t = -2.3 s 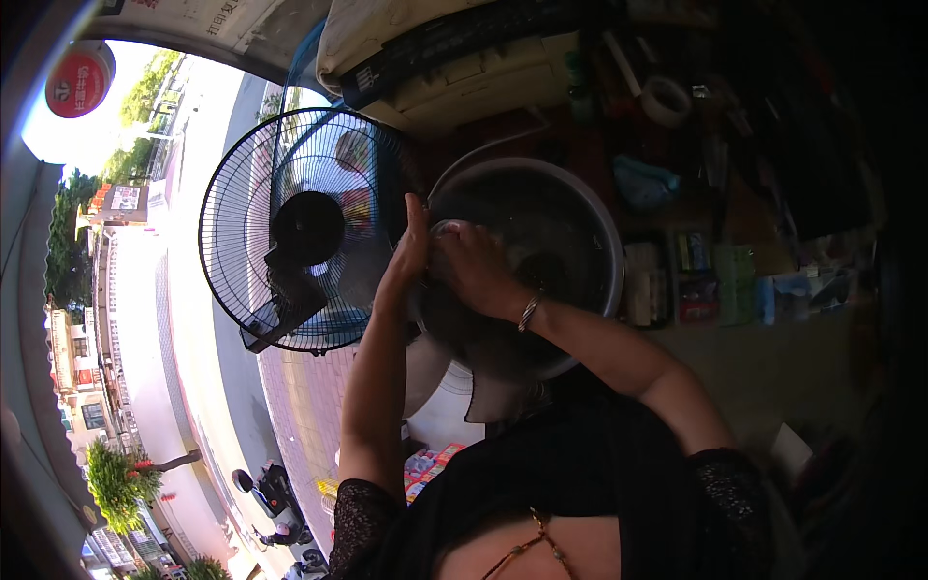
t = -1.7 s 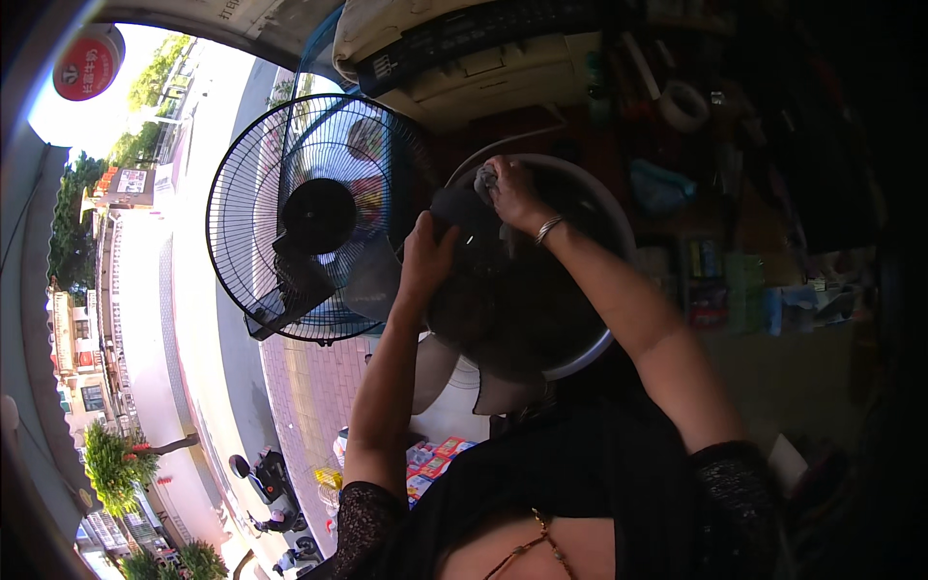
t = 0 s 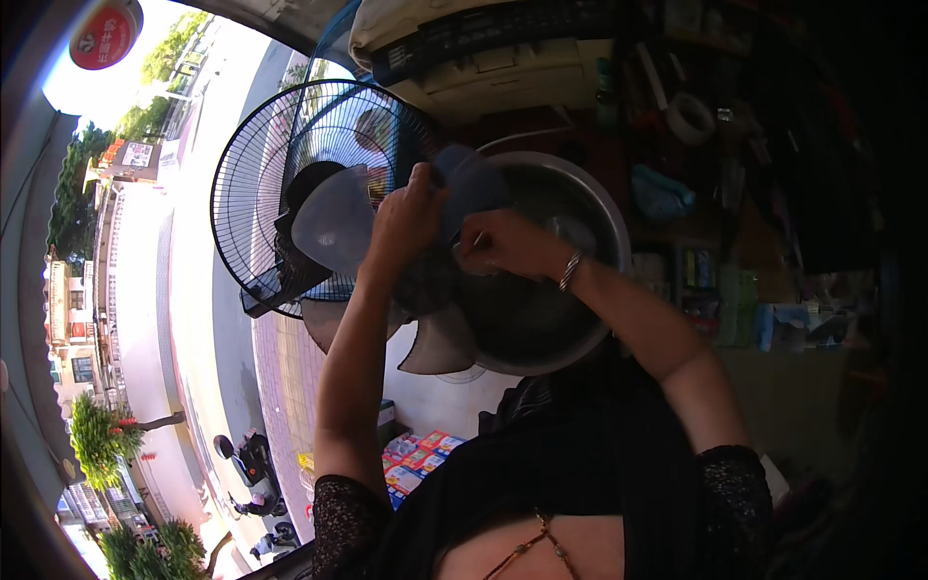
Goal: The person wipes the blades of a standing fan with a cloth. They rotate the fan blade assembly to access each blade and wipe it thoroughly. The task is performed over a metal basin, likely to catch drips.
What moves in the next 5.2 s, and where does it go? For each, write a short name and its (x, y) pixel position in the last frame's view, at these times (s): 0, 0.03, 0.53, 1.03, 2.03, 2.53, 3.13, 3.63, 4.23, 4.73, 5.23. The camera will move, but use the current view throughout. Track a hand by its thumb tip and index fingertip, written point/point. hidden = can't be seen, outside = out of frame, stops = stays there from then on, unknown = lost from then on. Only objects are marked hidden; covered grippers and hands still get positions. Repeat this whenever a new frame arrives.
translucent grey fan blade assembly: (420, 278) (421, 278) (420, 282) (421, 276) (395, 283) (389, 288) (389, 288) (407, 278) (419, 285) (425, 292) (396, 298)
small grey wiping cloth: (470, 254) (470, 253) (458, 251) (461, 247) hidden hidden (529, 228) (448, 218) (452, 205) (499, 186) (507, 203)
left hand: (440, 191)/(426, 179) (442, 191)/(429, 180) (428, 213)/(394, 151) (423, 201)/(381, 158) (380, 207)/(331, 177) (375, 211)/(328, 182) (376, 215)/(333, 184) (399, 196)/(358, 166) (397, 206)/(354, 180) (401, 213)/(358, 191) (354, 229)/(308, 215)
right hand: (466, 260)/(458, 247) (465, 260)/(459, 246) (459, 260)/(458, 251) (462, 245)/(460, 233) (534, 251)/(529, 240) (526, 261)/(528, 261) (526, 215)/(519, 202) (445, 253)/(426, 235) (458, 225)/(462, 224) (497, 174)/(502, 187) (503, 212)/(514, 209)

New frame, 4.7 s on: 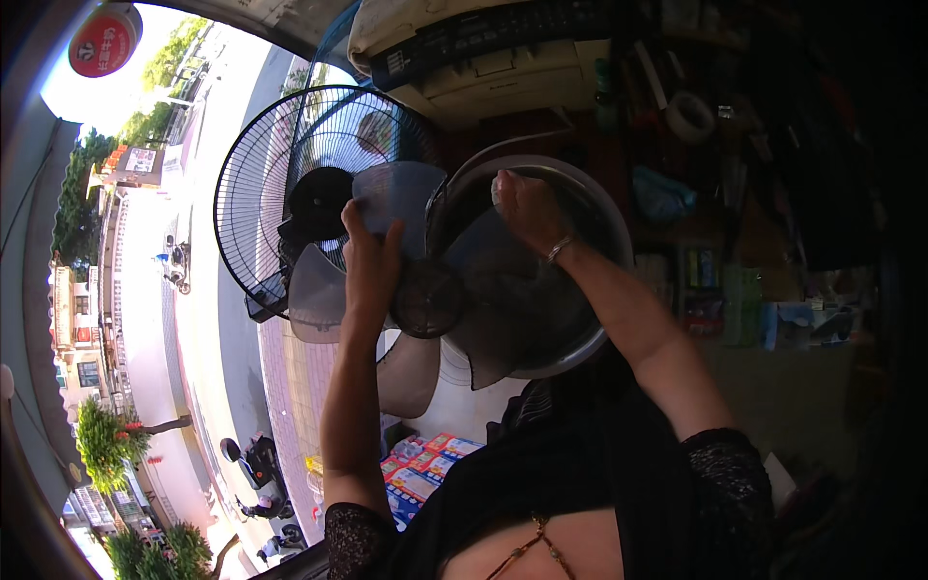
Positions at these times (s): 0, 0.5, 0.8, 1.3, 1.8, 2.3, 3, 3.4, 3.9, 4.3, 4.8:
translucent grey fan blade assembly: (426, 299) (398, 305) (393, 304) (399, 277) (416, 271) (423, 266) (440, 261) (434, 274) (433, 290) (425, 299) (404, 290)
small grey wiping cloth: (499, 191) (508, 207) (501, 215) (484, 233) (449, 229) (457, 221) (469, 214) (487, 205) (509, 216) (511, 218) (518, 244)
left hand: (401, 221)/(358, 200) (355, 237)/(309, 223) (346, 241)/(303, 235) (346, 222)/(304, 222) (366, 218)/(322, 216) (426, 247)/(359, 196) (468, 264)/(429, 172) (465, 270)/(413, 182) (469, 285)/(414, 201) (461, 294)/(396, 218) (440, 286)/(373, 212)
right hand: (496, 179)/(502, 192) (504, 216)/(515, 213) (524, 250)/(519, 235) (494, 233)/(481, 225) (445, 245)/(437, 233) (453, 237)/(446, 225) (465, 222)/(457, 210) (478, 199)/(477, 189) (501, 202)/(503, 195) (520, 194)/(522, 192) (529, 271)/(511, 253)

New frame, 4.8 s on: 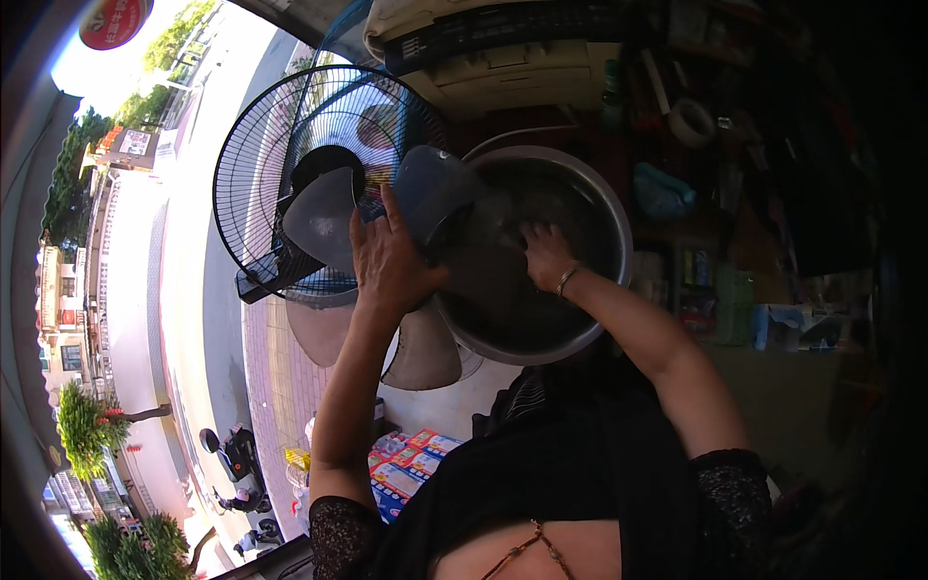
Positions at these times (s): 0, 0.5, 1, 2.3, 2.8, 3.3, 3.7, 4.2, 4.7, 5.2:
translucent grey fan blade assembly: (406, 268) (399, 273) (398, 265) (412, 274) (422, 270) (433, 284) (422, 289) (434, 281) (438, 283) (444, 278)
small grey wiping cloth: (516, 235) (506, 223) (491, 208) (528, 177) (489, 189) (527, 188) (515, 214) (470, 213) (483, 198) (467, 224)
left hand: (442, 267)/(380, 188) (429, 270)/(374, 191) (429, 259)/(367, 185) (445, 267)/(387, 191) (456, 271)/(402, 186) (466, 282)/(416, 203) (453, 288)/(400, 213) (465, 278)/(416, 204) (470, 271)/(430, 211) (476, 273)/(434, 213)
right hand: (526, 261)/(509, 243) (507, 221)/(506, 196) (502, 197)/(494, 195) (525, 164)/(524, 162) (476, 200)/(480, 195) (526, 161)/(527, 166) (527, 236)/(519, 214) (471, 228)/(474, 215) (486, 208)/(483, 198) (473, 227)/(469, 221)

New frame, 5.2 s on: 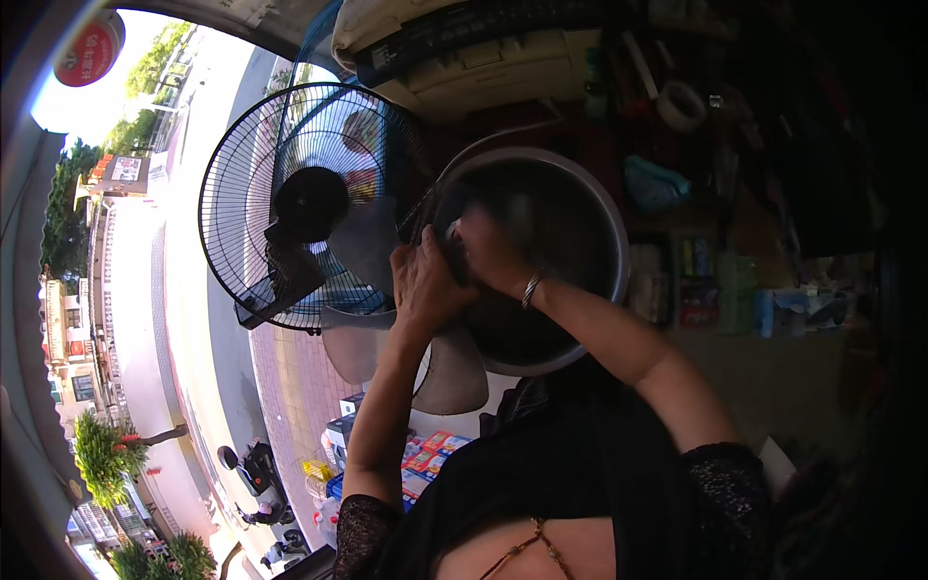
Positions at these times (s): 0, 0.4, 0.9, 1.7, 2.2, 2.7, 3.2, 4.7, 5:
translucent grey fan blade assembly: (438, 293) (434, 289) (437, 282) (402, 288) (418, 291) stops
small grey wiping cloth: (457, 235) (504, 212) (501, 255) (488, 230) (480, 214) (459, 225) (478, 195) (488, 186) (499, 198)
left hand: (470, 285)/(422, 228) (473, 289)/(410, 213) (484, 292)/(427, 202) (438, 280)/(368, 216) (443, 266)/(376, 219) (456, 264)/(412, 222) (451, 260)/(426, 235) (447, 288)/(398, 217) (457, 288)/(409, 216)
right hand: (463, 238)/(459, 232) (498, 201)/(489, 201) (498, 236)/(477, 213) (528, 253)/(508, 232) (493, 217)/(484, 212) (469, 239)/(462, 239) (474, 201)/(486, 198) (478, 190)/(482, 189) (494, 200)/(497, 197)

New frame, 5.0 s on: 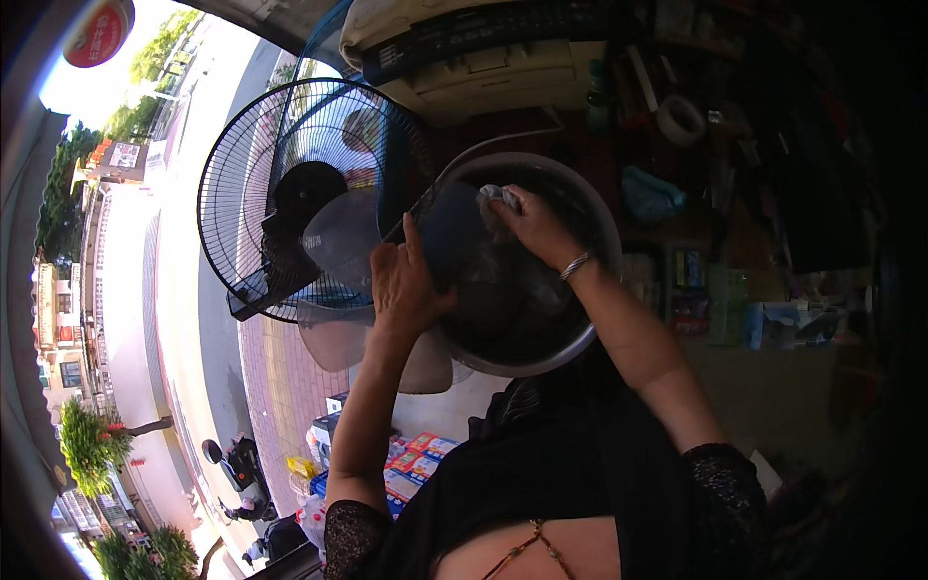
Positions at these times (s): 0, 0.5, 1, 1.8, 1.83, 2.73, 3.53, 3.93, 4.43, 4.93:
translucent grey fan blade assembly: (416, 290) (423, 284) (410, 288) (393, 293) (392, 294) (405, 291) (427, 288) (426, 289) (406, 283) (366, 292)
small grey wiping cloth: (496, 202) (506, 236) (517, 232) (509, 220) (507, 224) (469, 206) (460, 167) (440, 194) (502, 213) (505, 235)
left hand: (450, 289)/(406, 215) (451, 281)/(409, 211) (437, 282)/(388, 216) (430, 292)/(359, 215) (432, 294)/(360, 216) (439, 280)/(375, 212) (464, 280)/(417, 214) (462, 283)/(419, 214) (448, 273)/(379, 209) (383, 257)/(297, 234)
right hand: (491, 203)/(494, 201) (502, 240)/(506, 245) (522, 222)/(514, 220) (519, 259)/(506, 223) (521, 263)/(506, 229) (470, 230)/(470, 199) (470, 179)/(457, 159) (452, 209)/(446, 200) (507, 223)/(496, 205) (522, 235)/(509, 211)

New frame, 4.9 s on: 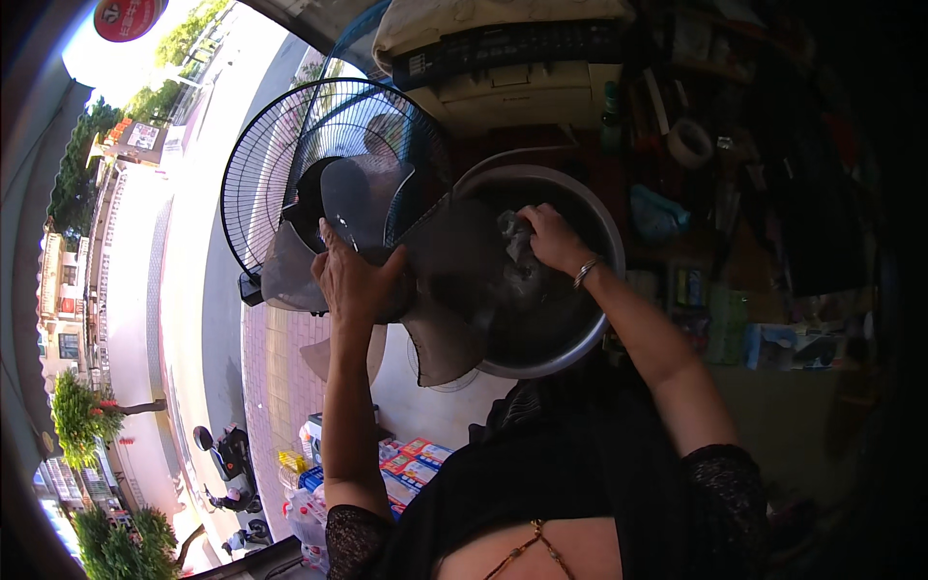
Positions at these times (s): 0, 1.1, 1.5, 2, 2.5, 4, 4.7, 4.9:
translucent grey fan blade assembly: (380, 284) (383, 288) (409, 280) (420, 273) (416, 268) (380, 296) (392, 298) (395, 298)
small grey wiping cloth: (516, 244) (521, 253) (445, 236) (478, 265) (501, 248) (523, 252) (502, 245) (506, 252)
left hand: (400, 252)/(319, 222) (359, 237)/(332, 243) (394, 220)/(369, 222) (405, 217)/(393, 217) (392, 219)/(380, 224) (341, 245)/(326, 251) (358, 243)/(346, 245) (366, 242)/(355, 244)
right hand: (533, 245)/(522, 221) (538, 235)/(540, 237) (457, 259)/(452, 243) (463, 243)/(463, 238) (495, 222)/(496, 217) (525, 230)/(524, 219) (490, 237)/(502, 229) (496, 244)/(507, 236)

